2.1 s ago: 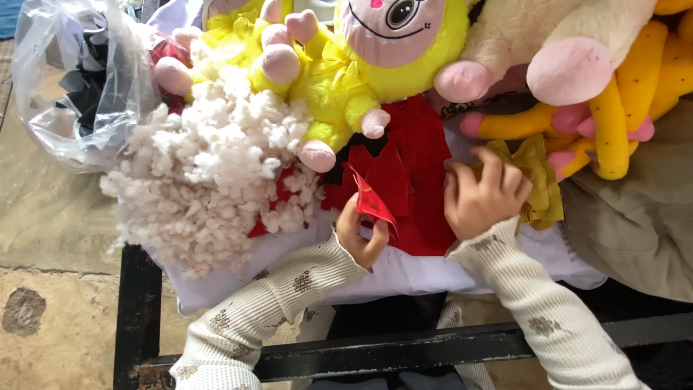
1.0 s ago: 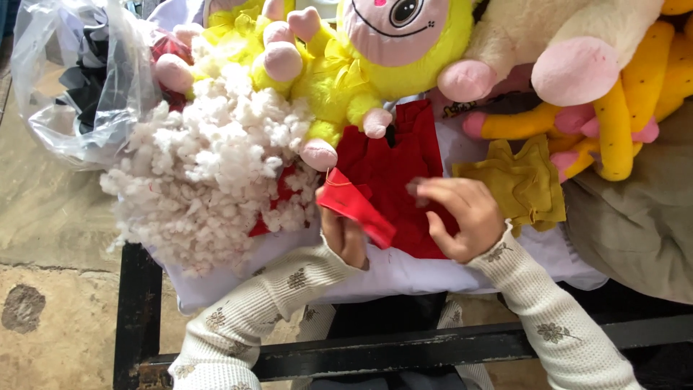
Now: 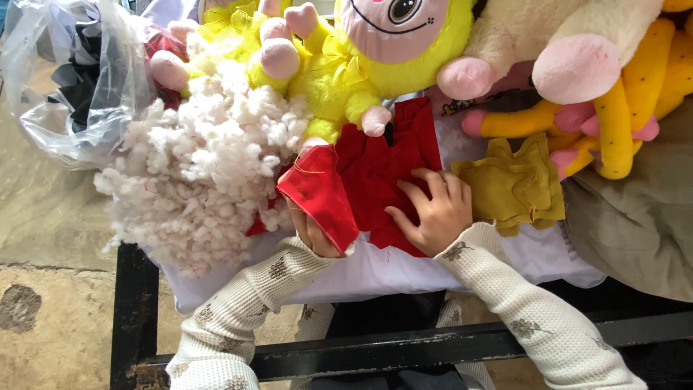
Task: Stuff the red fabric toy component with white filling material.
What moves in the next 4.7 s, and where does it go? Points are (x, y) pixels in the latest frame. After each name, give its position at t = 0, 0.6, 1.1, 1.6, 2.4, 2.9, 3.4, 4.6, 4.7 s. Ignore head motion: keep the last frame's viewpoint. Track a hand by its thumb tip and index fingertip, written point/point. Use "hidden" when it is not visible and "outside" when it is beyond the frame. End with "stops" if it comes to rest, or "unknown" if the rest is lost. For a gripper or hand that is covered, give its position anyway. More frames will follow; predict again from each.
red stitched fabric toy piece: (321, 197) (322, 192) (326, 190) (327, 188) (332, 189) (340, 184) (392, 190) stops
flat red fabric cutout: (392, 175) (484, 129) (420, 152) (438, 141) (427, 149) stops
left hand: (316, 220)/(305, 208) (300, 225)/(294, 213) (298, 225)/(295, 215) (297, 226)/(297, 219) (326, 194)/(328, 191) (330, 195)/(333, 194) (382, 223)/(396, 213) (402, 216)/(397, 214) (394, 208)/(395, 207)
right hand: (390, 205)/(403, 186) (479, 182)/(476, 184) (415, 192)/(411, 187) (478, 156)/(472, 155) (382, 228)/(393, 209) (397, 214)/(400, 215) (431, 203)/(429, 194) (425, 212)/(423, 208) (448, 198)/(443, 196)

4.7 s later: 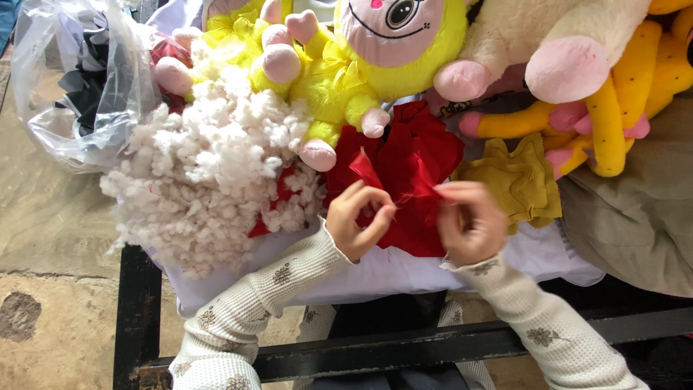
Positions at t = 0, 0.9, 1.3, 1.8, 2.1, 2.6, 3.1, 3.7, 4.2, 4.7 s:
red stitched fabric toy piece: (390, 186) (378, 193) (389, 197) (384, 193) (389, 198) (397, 198) stops
small tuft of white filling: hidden hidden hidden hidden hidden (193, 126) (136, 122) (137, 114) (127, 115) (365, 194)
left hand: (392, 207)/(392, 206) (397, 241)/(387, 215) (394, 222)/(385, 198) (391, 231)/(395, 199) (290, 188)/(258, 144) (201, 130)/(195, 108) (130, 118)/(117, 94) (197, 98)/(106, 93) (153, 97)/(125, 90) (388, 215)/(386, 177)
right hand: (444, 197)/(440, 196) (390, 232)/(395, 215) (410, 217)/(407, 212) (408, 221)/(400, 225) (412, 214)/(403, 212) (418, 204)/(418, 200) (417, 205)/(415, 203) stops

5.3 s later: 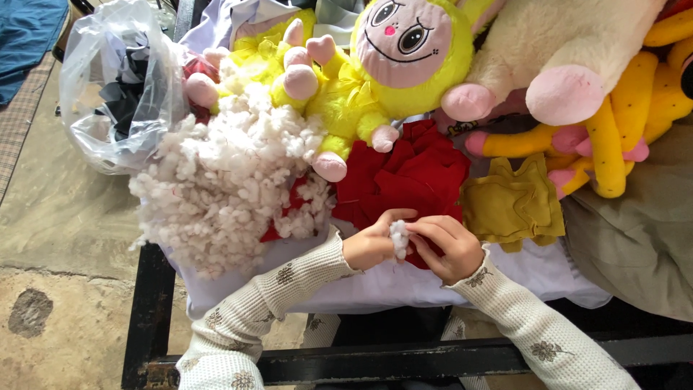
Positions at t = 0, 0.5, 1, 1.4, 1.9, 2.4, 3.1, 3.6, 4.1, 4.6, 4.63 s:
small tuft of white filling: (400, 238) (409, 235) (410, 224) (410, 230) (413, 228) (406, 226) (406, 236) (409, 234) (412, 231) (406, 238) (406, 237)
left hand: (400, 249)/(412, 214) (409, 252)/(415, 209) (412, 236)/(410, 217) (411, 235)/(410, 226) (409, 232)/(410, 228) (410, 234)/(410, 223) (406, 242)/(411, 234) (406, 246)/(411, 235) (412, 242)/(414, 229) (408, 247)/(414, 239) (407, 246)/(413, 238)
right hand: (411, 235)/(407, 226) (415, 240)/(413, 226) (421, 234)/(421, 224) (420, 235)/(422, 233) (434, 224)/(436, 223) (419, 238)/(419, 226) (420, 239)/(418, 233) (415, 241)/(416, 224) (431, 230)/(429, 226) (427, 238)/(425, 235) (428, 237)/(427, 233)

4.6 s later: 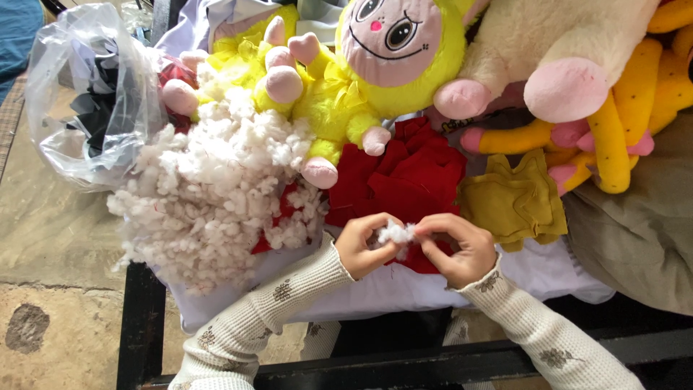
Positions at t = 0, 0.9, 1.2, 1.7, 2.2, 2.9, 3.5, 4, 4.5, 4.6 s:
small tuft of white filling: (396, 234) (396, 234) (405, 227) (405, 225) (398, 226) (402, 212) (399, 231) (398, 238) (396, 224) (396, 224)
left hand: (399, 243)/(404, 234) (410, 241)/(407, 230) (400, 236)/(402, 228) (402, 231)/(403, 227) (402, 234)/(403, 224) (397, 223)/(395, 210) (404, 239)/(401, 230) (407, 244)/(403, 240) (401, 233)/(401, 226) (401, 234)/(402, 226)
right hand: (418, 232)/(417, 229) (415, 231)/(412, 229) (439, 212)/(439, 209) (432, 218)/(431, 210) (417, 223)/(418, 220) (436, 210)/(447, 194) (414, 226)/(413, 215) (412, 232)/(407, 226) (423, 223)/(422, 215) (414, 230)/(413, 221)

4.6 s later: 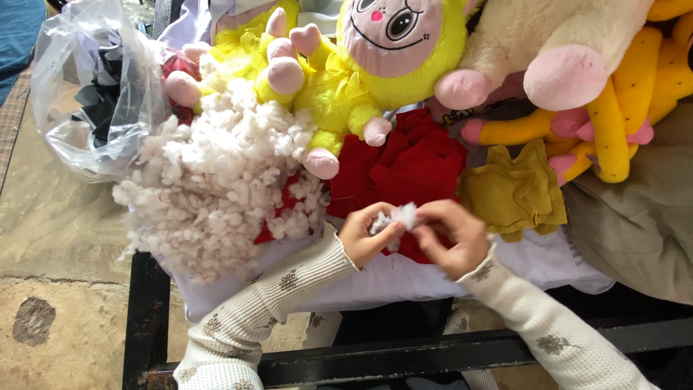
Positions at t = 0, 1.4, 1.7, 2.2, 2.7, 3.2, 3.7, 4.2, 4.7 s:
small tuft of white filling: (397, 219) (403, 219) (403, 219) (417, 215) (413, 227) (420, 212) (404, 220) (416, 207) (409, 225)
left hand: (403, 229)/(403, 222) (401, 231)/(403, 219) (384, 237)/(390, 211) (387, 219)/(382, 211) (402, 222)/(403, 221) (396, 216)/(389, 204) (405, 220)/(403, 200) (396, 217)/(391, 201) (410, 228)/(407, 209)
right hand: (415, 225)/(415, 216) (433, 212)/(427, 208) (408, 227)/(408, 198) (437, 209)/(437, 203) (419, 223)/(416, 221) (424, 210)/(459, 208) (412, 219)/(412, 209) (442, 195)/(443, 192) (413, 227)/(413, 221)

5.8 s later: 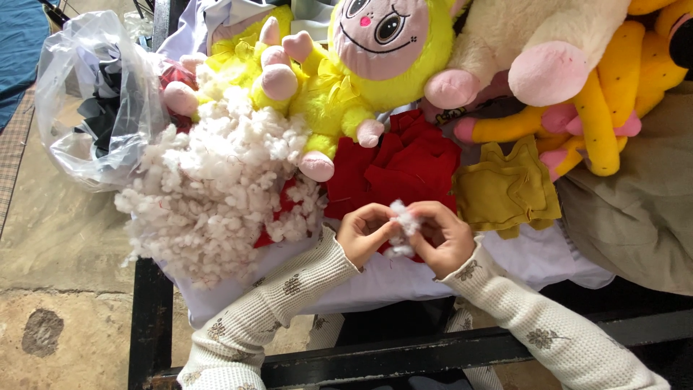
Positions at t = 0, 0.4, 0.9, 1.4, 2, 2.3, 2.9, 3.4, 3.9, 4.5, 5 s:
small tuft of white filling: (404, 223) (415, 205) (418, 205) (424, 209) (429, 203) (433, 205) (421, 207) (412, 217) (408, 207) (410, 211) (409, 213)
left hand: (400, 223)/(399, 215) (399, 221)/(397, 211) (401, 225)/(403, 223) (401, 224)/(405, 225) (433, 263)/(437, 249) (417, 240)/(421, 238) (400, 222)/(399, 214) (401, 222)/(396, 215) (407, 227)/(401, 204) (396, 227)/(399, 216) (400, 225)/(403, 221)
right hand: (405, 232)/(408, 215) (424, 207)/(444, 186) (422, 214)/(429, 196) (437, 213)/(436, 204) (442, 205)/(446, 194) (448, 202)/(453, 195) (448, 200)/(453, 188) (423, 210)/(425, 211) (413, 222)/(413, 215) (435, 206)/(436, 198) (420, 217)/(422, 212)

